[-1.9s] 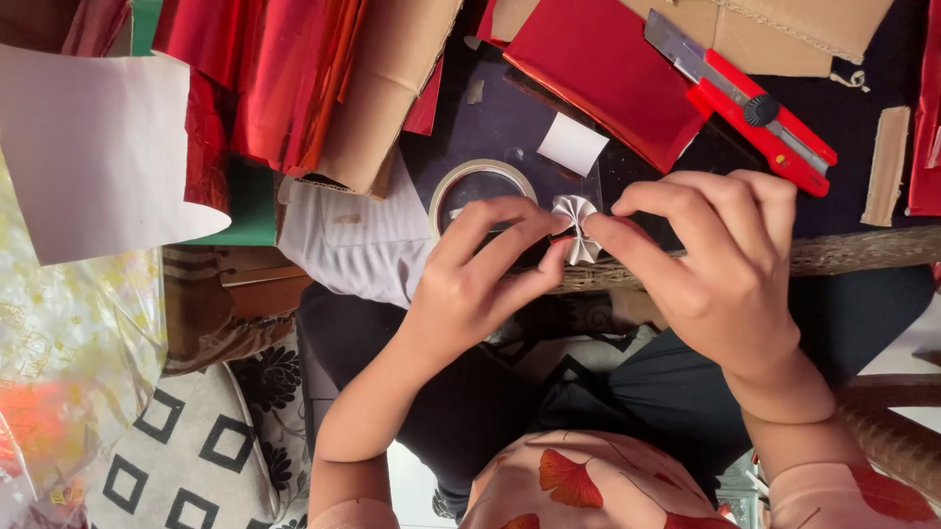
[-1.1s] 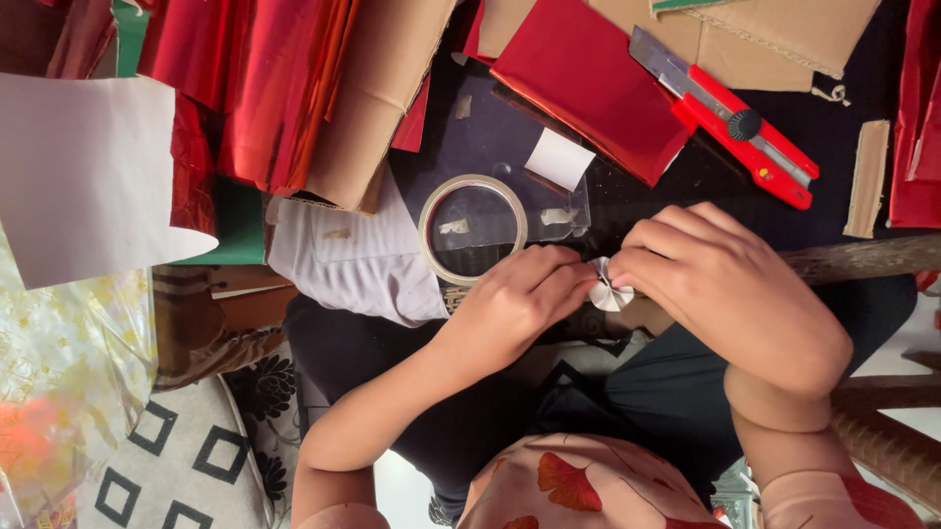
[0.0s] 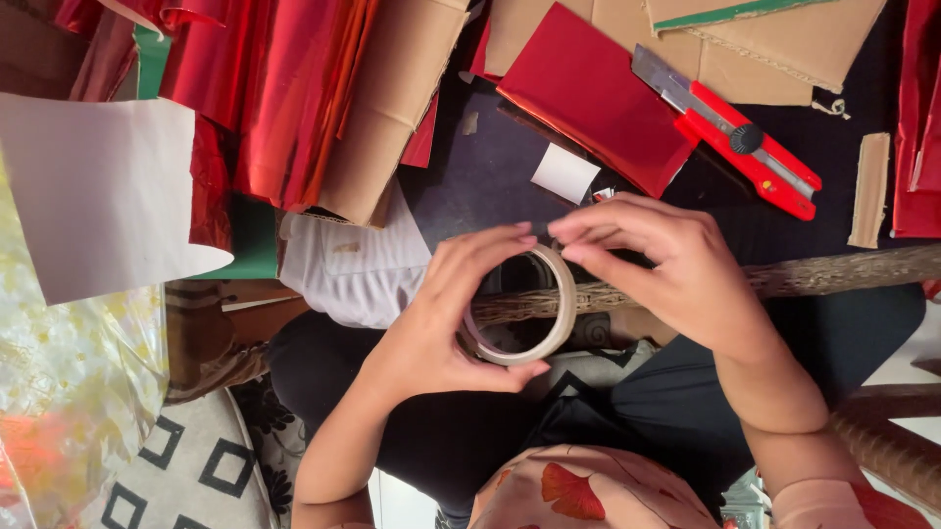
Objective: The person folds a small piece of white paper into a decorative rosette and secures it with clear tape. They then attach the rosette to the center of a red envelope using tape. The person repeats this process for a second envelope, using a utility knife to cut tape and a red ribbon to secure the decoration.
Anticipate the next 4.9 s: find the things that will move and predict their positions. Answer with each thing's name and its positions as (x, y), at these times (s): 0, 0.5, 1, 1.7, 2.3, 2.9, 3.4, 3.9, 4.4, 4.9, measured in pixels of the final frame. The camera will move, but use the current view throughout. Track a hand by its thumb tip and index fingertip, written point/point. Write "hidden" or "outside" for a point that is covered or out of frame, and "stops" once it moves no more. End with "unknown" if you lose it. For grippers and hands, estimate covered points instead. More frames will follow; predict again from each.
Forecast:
roll of clear tape: (519, 303) (545, 329) (558, 348) (570, 367) (531, 394) (452, 421) (426, 431) (422, 430) (444, 428) (453, 429)
red utility knife: (734, 134) (734, 134) (734, 134) (734, 134) (723, 131) (666, 284) (591, 302) (592, 297) (595, 303) (599, 304)
left hand: (546, 375)/(533, 248) (560, 403)/(559, 260) (565, 435)/(571, 268) (577, 447)/(607, 295) (521, 487)/(584, 300) (387, 497)/(533, 292) (347, 497)/(526, 300) (335, 489)/(536, 304) (350, 481)/(556, 306) (354, 483)/(568, 308)
right hand: (573, 252)/(558, 230) (602, 244)/(573, 246) (605, 284)/(585, 267) (604, 284)/(621, 272) (708, 165)/(734, 115) (665, 321)/(632, 290) (595, 341)/(575, 278) (593, 331)/(581, 271) (601, 345)/(580, 277) (605, 347)/(583, 276)

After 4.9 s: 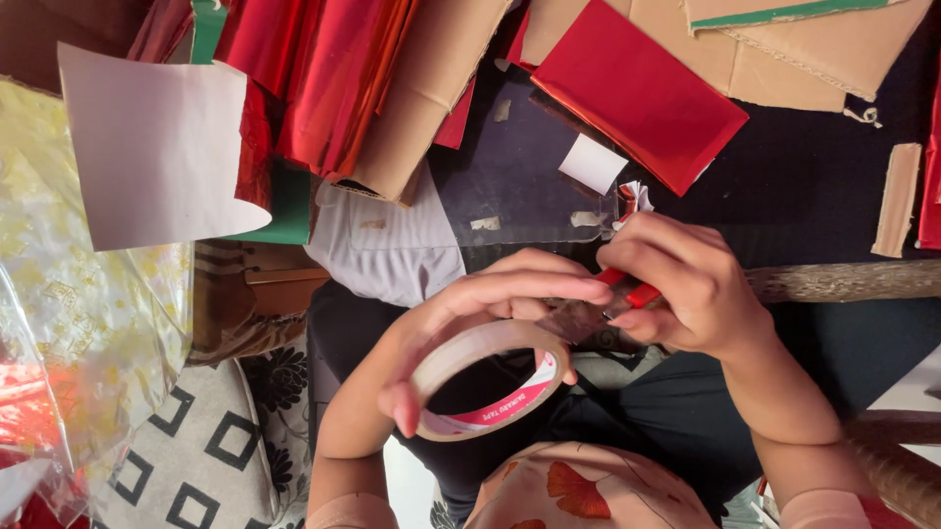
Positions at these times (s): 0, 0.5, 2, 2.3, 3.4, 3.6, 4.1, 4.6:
red and white pleated paper rosette: (632, 201) (632, 201) (632, 201) (632, 201) (638, 218) (627, 244) (633, 247) (627, 255)
roll of clear tape: (488, 381) (471, 391) (572, 302) (569, 277) (495, 189) stops
red utility knife: (623, 289) (621, 290) (789, 129) stops
left hand: (391, 425)/(595, 288) (370, 428)/(576, 269) (606, 369)/(616, 248) (607, 331)/(618, 234) (615, 268)/(604, 194) (622, 289)/(614, 221) (607, 275)/(611, 242) (600, 275)/(612, 232)
right hand: (628, 330)/(607, 264) (627, 325)/(603, 268) (644, 243)/(705, 214) (648, 254)/(694, 237) (626, 250)/(649, 152) (602, 278)/(637, 183) (619, 264)/(653, 187) (606, 268)/(640, 198)

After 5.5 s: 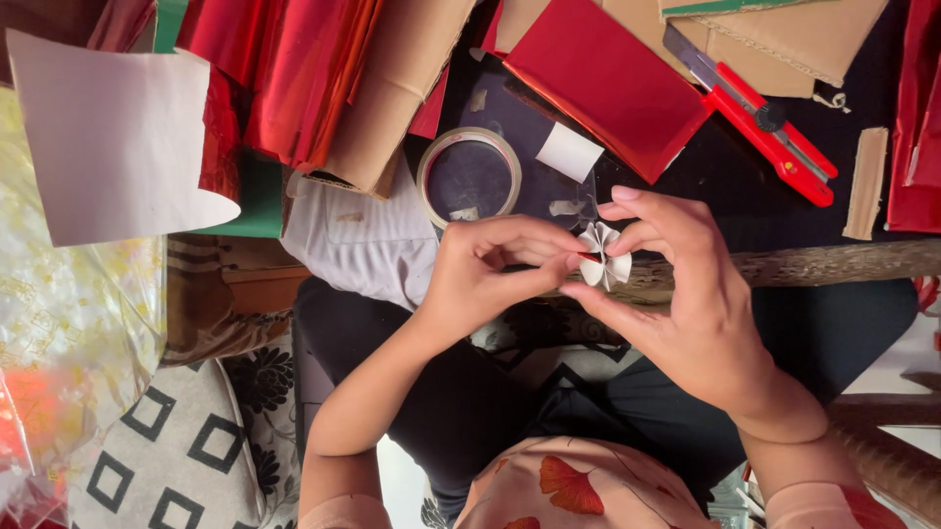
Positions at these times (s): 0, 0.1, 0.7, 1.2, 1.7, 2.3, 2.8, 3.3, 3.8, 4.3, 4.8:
red and white pleated paper rosette: (603, 256) (598, 251) (587, 247) (588, 261) (585, 250) (569, 224) (571, 223) (576, 230) (574, 222) (582, 239) (586, 251)
left hand: (575, 270)/(584, 249) (573, 261)/(582, 241) (572, 262)/(580, 245) (573, 270)/(588, 251) (569, 260)/(582, 250) (553, 250)/(560, 234) (556, 247)/(563, 231) (560, 244)/(569, 236) (564, 243)/(573, 229) (577, 274)/(583, 230) (571, 277)/(572, 245)
right hand: (570, 282)/(626, 204) (573, 302)/(631, 193) (608, 262)/(613, 222) (601, 269)/(611, 249) (598, 256)/(607, 243) (583, 246)/(580, 239) (582, 235)/(599, 230) (590, 241)/(607, 236) (585, 226)/(584, 221) (589, 244)/(594, 246) (590, 257)/(598, 257)

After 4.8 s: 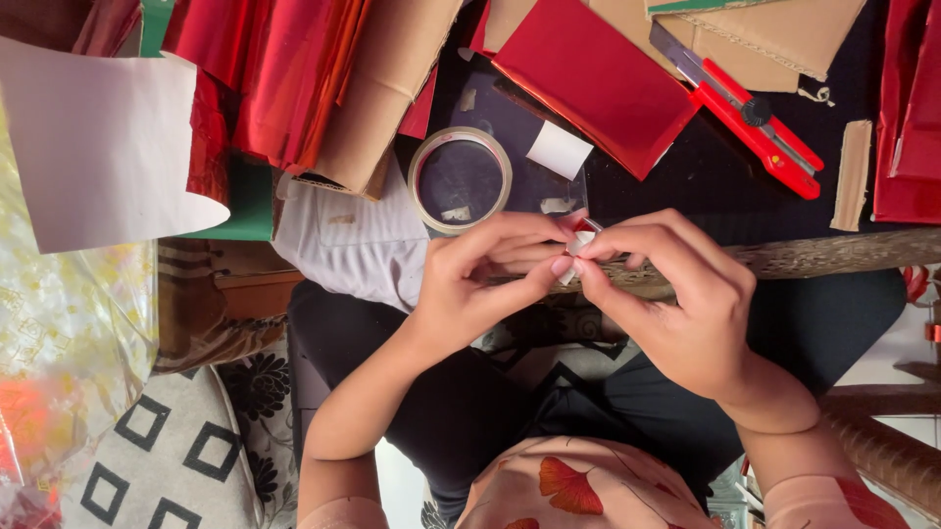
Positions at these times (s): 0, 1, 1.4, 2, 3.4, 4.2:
red and white pleated paper rosette: (578, 247) (576, 227) (561, 215) (559, 215) (568, 256) (557, 229)
left hand: (564, 273)/(565, 241) (558, 262)/(566, 239) (537, 241)/(540, 221) (536, 245)/(536, 226) (580, 302)/(566, 231) (571, 249)/(551, 199)
right hand: (583, 253)/(591, 253) (579, 244)/(588, 236) (564, 244)/(565, 233) (572, 251)/(567, 233) (588, 256)/(588, 247) (574, 241)/(568, 203)

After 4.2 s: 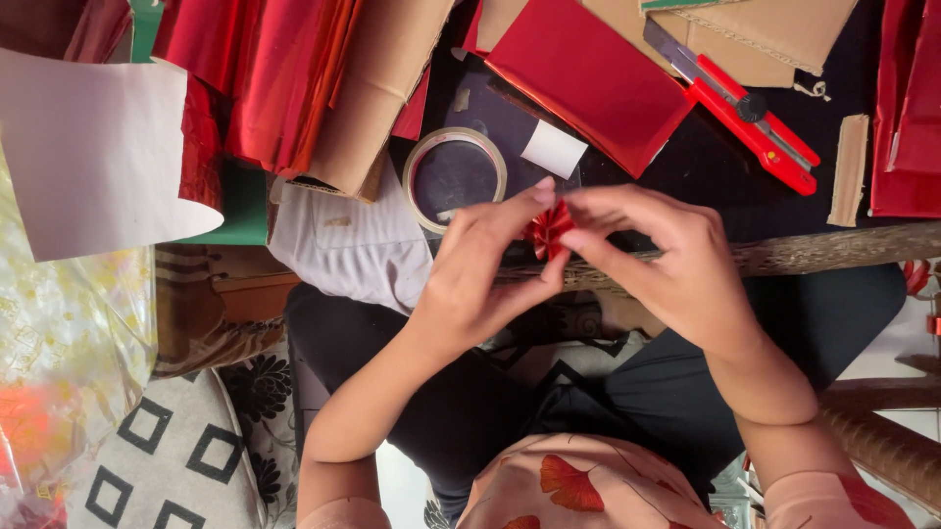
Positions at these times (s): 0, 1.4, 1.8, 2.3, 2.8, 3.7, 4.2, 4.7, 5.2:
red and white pleated paper rosette: (550, 229) (514, 160) (570, 183) (565, 193) (591, 188) (605, 165) stops
red foil envelope: (590, 79) (625, 58) (603, 157) stops
left hand: (564, 248)/(543, 199) (540, 194)/(522, 165) (575, 226)/(580, 194) (572, 226)/(553, 139) (555, 194)/(571, 161) (566, 184)/(573, 155) (601, 203)/(608, 148) (602, 205)/(606, 148) (601, 199)/(597, 154)
right hand: (567, 241)/(561, 203) (724, 94)/(698, 68) (676, 196)/(640, 167) (589, 230)/(572, 161) (575, 216)/(592, 167) (623, 153)/(626, 153) (637, 166)/(611, 152) (621, 166)/(614, 158) (629, 154)/(628, 150)

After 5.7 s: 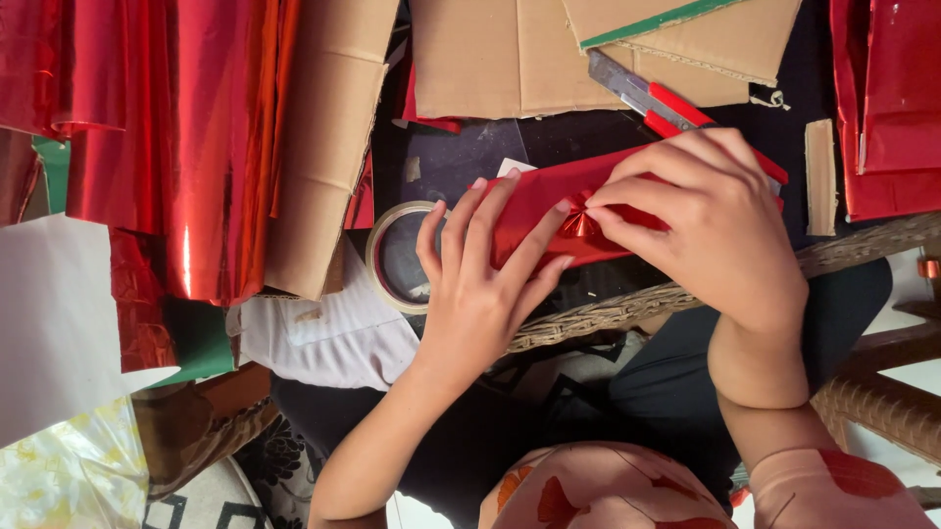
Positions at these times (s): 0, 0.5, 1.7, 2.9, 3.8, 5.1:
red and white pleated paper rosette: (578, 215) (575, 216) (549, 239) (588, 240) stops
roll of clear tape: (413, 257) (413, 257) (413, 257) (413, 257) (494, 398) (528, 403)
red utility knife: (676, 113) (676, 113) (676, 113) (676, 113) (694, 130) (698, 164)
left hand: (566, 254)/(563, 202) (558, 254)/(551, 202) (559, 281)/(530, 249) (484, 292)/(423, 190) (524, 480)/(486, 342) (554, 481)/(540, 277)
right hand: (596, 199)/(597, 201) (593, 200)/(594, 205) (574, 247)/(566, 241) (647, 204)/(644, 202) (730, 184)/(737, 157) (575, 335)/(558, 282)

